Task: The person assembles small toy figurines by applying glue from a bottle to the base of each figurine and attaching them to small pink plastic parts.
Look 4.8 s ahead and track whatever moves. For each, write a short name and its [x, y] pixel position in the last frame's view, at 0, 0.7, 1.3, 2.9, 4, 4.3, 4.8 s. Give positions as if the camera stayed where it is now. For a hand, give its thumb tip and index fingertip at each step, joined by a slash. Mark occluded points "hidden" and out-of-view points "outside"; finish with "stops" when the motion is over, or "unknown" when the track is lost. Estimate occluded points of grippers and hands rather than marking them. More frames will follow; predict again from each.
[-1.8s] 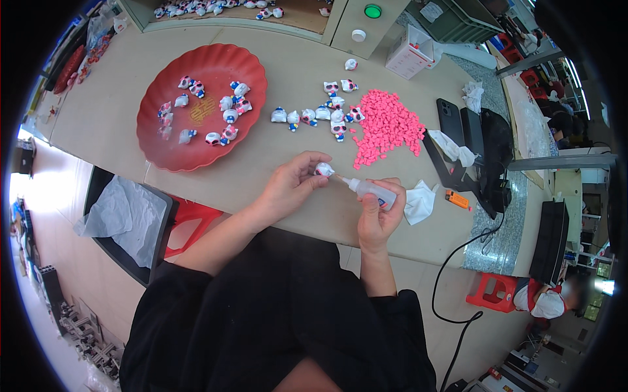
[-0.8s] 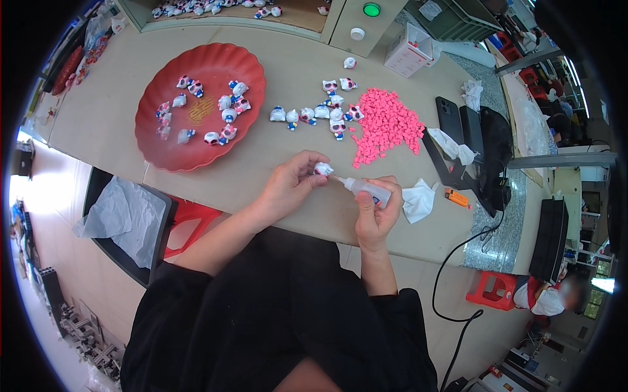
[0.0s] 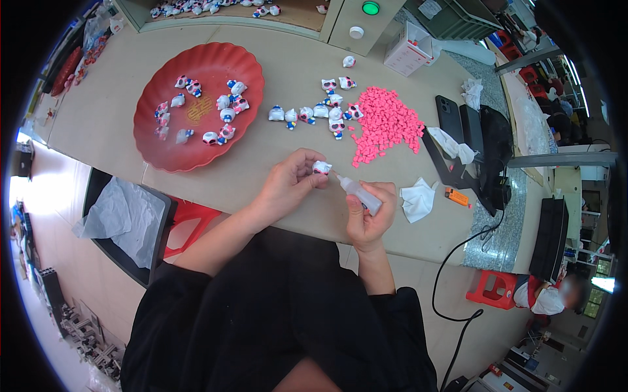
small clear glue bottle: [361, 194] [367, 192] [365, 192] [388, 168] [361, 187] [359, 192] [352, 193]
white and blue cat figurine: [321, 168] [320, 168] [321, 168] [321, 171] [326, 180] [327, 174] [324, 174]
small pink plastic part: hidden hidden hidden [369, 158] [331, 184] [333, 177] [329, 177]
left hand: [324, 178]/[324, 163] [323, 179]/[325, 164] [323, 179]/[325, 165] [324, 182]/[325, 165] [325, 188]/[335, 174] [327, 185]/[333, 171] [325, 181]/[333, 168]
right hand: [348, 196]/[369, 187] [357, 194]/[373, 185] [356, 192]/[371, 184] [375, 164]/[377, 161] [336, 184]/[340, 180] [337, 181]/[338, 175] [333, 183]/[334, 178]

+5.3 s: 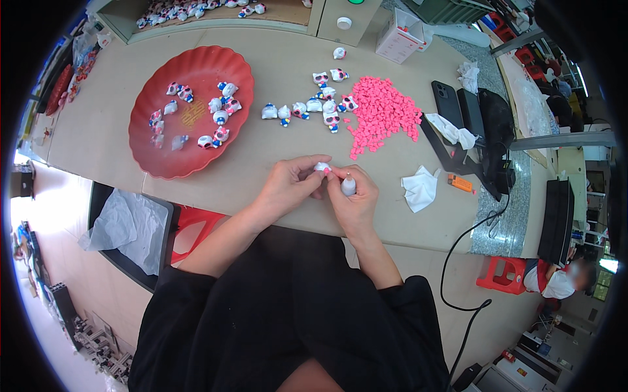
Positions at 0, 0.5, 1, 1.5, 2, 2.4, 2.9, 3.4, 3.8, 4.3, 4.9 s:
small clear glue bottle: [348, 185] [348, 187] [353, 184] [361, 180] [351, 193] [345, 197] [359, 191] [354, 189] [354, 197] [351, 187] [346, 175]
white and blue cat figurine: [322, 168] [322, 168] [324, 166] [324, 172] [324, 168] [324, 171] [317, 172] [309, 172] [321, 175] [322, 177] [161, 104]
small pink plastic part: [328, 171] [327, 171] [330, 169] [332, 168] [330, 172] [329, 175] [322, 177] [315, 177] [326, 181] [326, 181] hidden
left hand: [323, 174]/[332, 161] [325, 176]/[331, 162] [327, 175]/[332, 161] [327, 171]/[330, 168] [325, 177]/[331, 160] [325, 180]/[333, 162] [317, 181]/[321, 162] [309, 180]/[312, 160] [320, 188]/[329, 167] [320, 187]/[332, 171] [253, 124]/[256, 99]

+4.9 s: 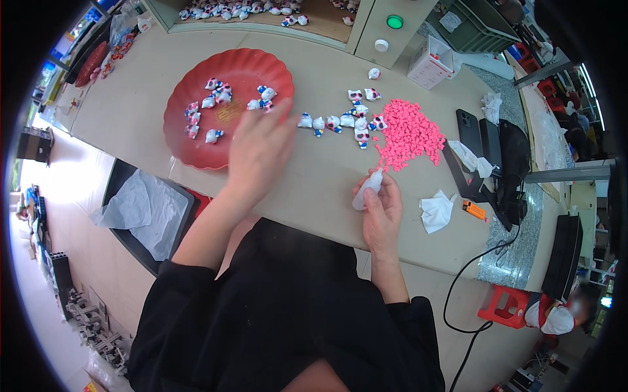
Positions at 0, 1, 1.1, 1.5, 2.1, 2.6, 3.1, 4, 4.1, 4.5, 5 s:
small clear glue bottle: [369, 189] [399, 190] [394, 194] [391, 196] [391, 197] [388, 197] [379, 201] [389, 199] stops
white and blue cat figurine: [305, 122] [344, 172] stops
left hand: [287, 130]/[293, 106] [349, 182]/[353, 168] [347, 184]/[350, 170] stops
right hand: [373, 192]/[375, 173] [401, 191]/[405, 180] [397, 196]/[404, 185] [388, 201]/[399, 189] [387, 200]/[397, 189] [380, 200]/[395, 189] [367, 203]/[389, 192] [383, 200]/[396, 192] stops

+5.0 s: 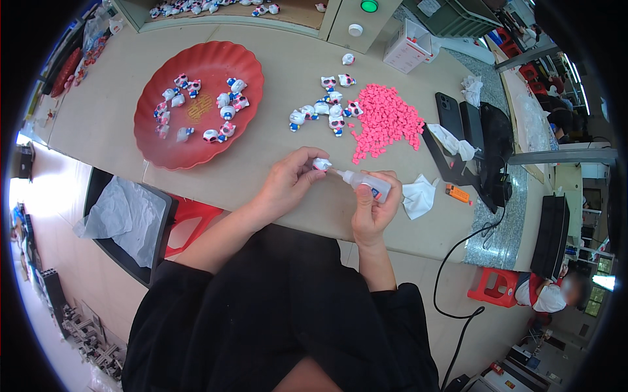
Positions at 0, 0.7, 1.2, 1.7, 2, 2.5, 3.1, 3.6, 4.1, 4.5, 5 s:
small clear glue bottle: [368, 184] [372, 184] [368, 182] [398, 177] [402, 176] [381, 169] [377, 184] [367, 185] [359, 183] [347, 190] [340, 193]
white and blue cat figurine: [321, 164] [321, 164] [321, 164] [321, 163] [334, 167] [325, 162] [327, 161] [331, 170] [326, 165] stops
small pink plastic part: hidden hidden hidden hidden hidden hidden [348, 170] [335, 175] [330, 169] stops
right hand: [361, 187]/[375, 177] [365, 187]/[379, 176] [362, 185]/[375, 174] [396, 181]/[405, 171] [391, 179]/[408, 166] [372, 165]/[376, 159] [353, 174]/[353, 170] [341, 176]/[346, 173] [334, 172]/[337, 166] [332, 176]/[336, 169] [331, 177]/[337, 174]

